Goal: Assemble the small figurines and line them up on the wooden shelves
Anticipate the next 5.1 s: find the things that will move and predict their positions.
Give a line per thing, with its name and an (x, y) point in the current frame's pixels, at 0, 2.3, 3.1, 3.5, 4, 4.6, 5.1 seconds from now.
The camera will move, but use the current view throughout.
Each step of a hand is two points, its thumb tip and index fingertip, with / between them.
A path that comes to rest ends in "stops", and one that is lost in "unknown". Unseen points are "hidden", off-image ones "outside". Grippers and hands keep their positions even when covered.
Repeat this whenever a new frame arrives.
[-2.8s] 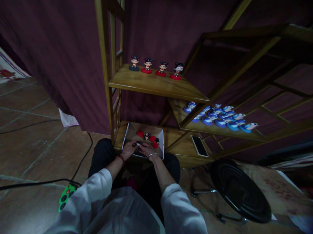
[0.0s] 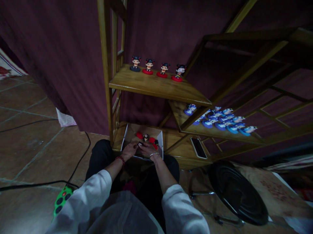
black-haired figurine head: (139, 145) (149, 149) (151, 149) (153, 149) hidden hidden (153, 149)
right hand: (139, 145)/(139, 145) (152, 146)/(151, 143) (152, 151)/(152, 147) (154, 151)/(153, 146) (152, 150)/(151, 147) stops

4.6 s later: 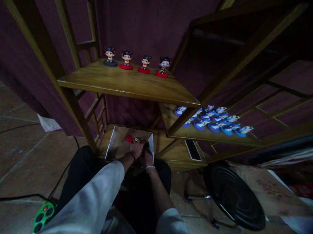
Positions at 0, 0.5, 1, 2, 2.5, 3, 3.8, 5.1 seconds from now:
black-haired figurine head: hidden (142, 153) (140, 149) (132, 149) stops
figurine body with red base: hidden (141, 148) (134, 147) (125, 149) stops
left hand: (142, 146)/(145, 144) (138, 149)/(141, 147) (132, 149)/(134, 145) (122, 149)/(123, 146) (120, 150)/(123, 147) (121, 155)/(124, 144) (122, 151)/(121, 152) (122, 152)/(126, 147)
right hand: (140, 156)/(140, 152) (141, 155)/(140, 152) (138, 150)/(137, 145) (130, 149)/(130, 143) (128, 150)/(131, 142) (128, 151)/(132, 141) (133, 150)/(133, 142) (129, 152)/(134, 143)

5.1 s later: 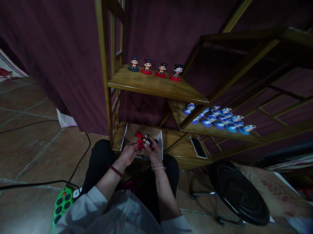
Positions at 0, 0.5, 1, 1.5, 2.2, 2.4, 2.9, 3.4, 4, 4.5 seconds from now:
black-haired figurine head: (148, 142) (150, 139) (152, 138) stops
figurine body with red base: (141, 144) (143, 141) (143, 139) (142, 138) (142, 137) (142, 137) (143, 138) stops
right hand: (145, 144)/(148, 137) (148, 142)/(150, 135) stops

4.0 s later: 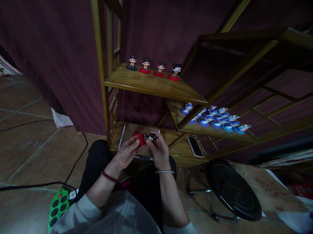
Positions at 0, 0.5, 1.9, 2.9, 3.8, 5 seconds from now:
black-haired figurine head: (152, 137) (152, 139) (151, 142) (148, 140) (148, 138) (147, 134)
figurine body with red base: (142, 139) (142, 140) (143, 147) (141, 145) (141, 145) (143, 141)
left hand: (140, 141)/(141, 136) (140, 141)/(142, 137) (142, 144)/(145, 146) (141, 143)/(143, 146) (141, 142)/(143, 144) (140, 139)/(141, 133)
right hand: (147, 141)/(151, 133) (146, 141)/(149, 134) (147, 146)/(144, 139) (145, 144)/(143, 137) (144, 140)/(143, 135) (145, 139)/(143, 129)

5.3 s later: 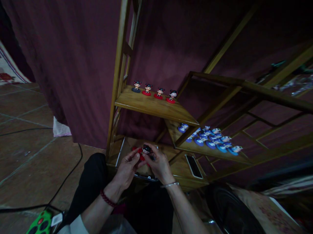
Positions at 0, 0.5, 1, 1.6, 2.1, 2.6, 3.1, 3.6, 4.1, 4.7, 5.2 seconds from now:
black-haired figurine head: (146, 150) (149, 145) (149, 135) (151, 126) (151, 114) (150, 99) (144, 88) (139, 88) (137, 86) stops
figurine body with red base: (143, 157) (146, 153) (146, 142) (149, 133) (148, 123) (147, 110) (143, 98) (139, 96) (136, 94) stops
left hand: (141, 154)/(142, 148) (143, 150)/(144, 143) (144, 143)/(143, 135) (145, 135)/(145, 125) (146, 125)/(145, 116) (143, 116)/(142, 107) (138, 109)/(143, 99) (140, 108)/(141, 102) (141, 104)/(138, 98) (143, 102)/(139, 91) (143, 102)/(136, 93)
right hand: (145, 154)/(143, 144) (148, 150)/(150, 134) (148, 146)/(151, 129) (147, 140)/(151, 124) (148, 129)/(153, 112) (146, 116)/(152, 102) (141, 103)/(148, 93) (137, 102)/(143, 94) (135, 99)/(139, 91) (138, 94)/(138, 90) (138, 95)/(139, 91)

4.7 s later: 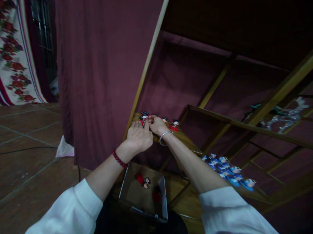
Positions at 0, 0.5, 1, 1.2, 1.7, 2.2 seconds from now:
left hand: (151, 132)/(147, 121) (151, 131)/(145, 123) (150, 132)/(144, 125) (150, 132)/(144, 125) (151, 132)/(147, 125) (158, 139)/(159, 133)
right hand: (145, 123)/(145, 119) (145, 124)/(145, 120) (145, 125)/(146, 121) (145, 126)/(146, 121) (148, 126)/(149, 122) (158, 130)/(155, 128)

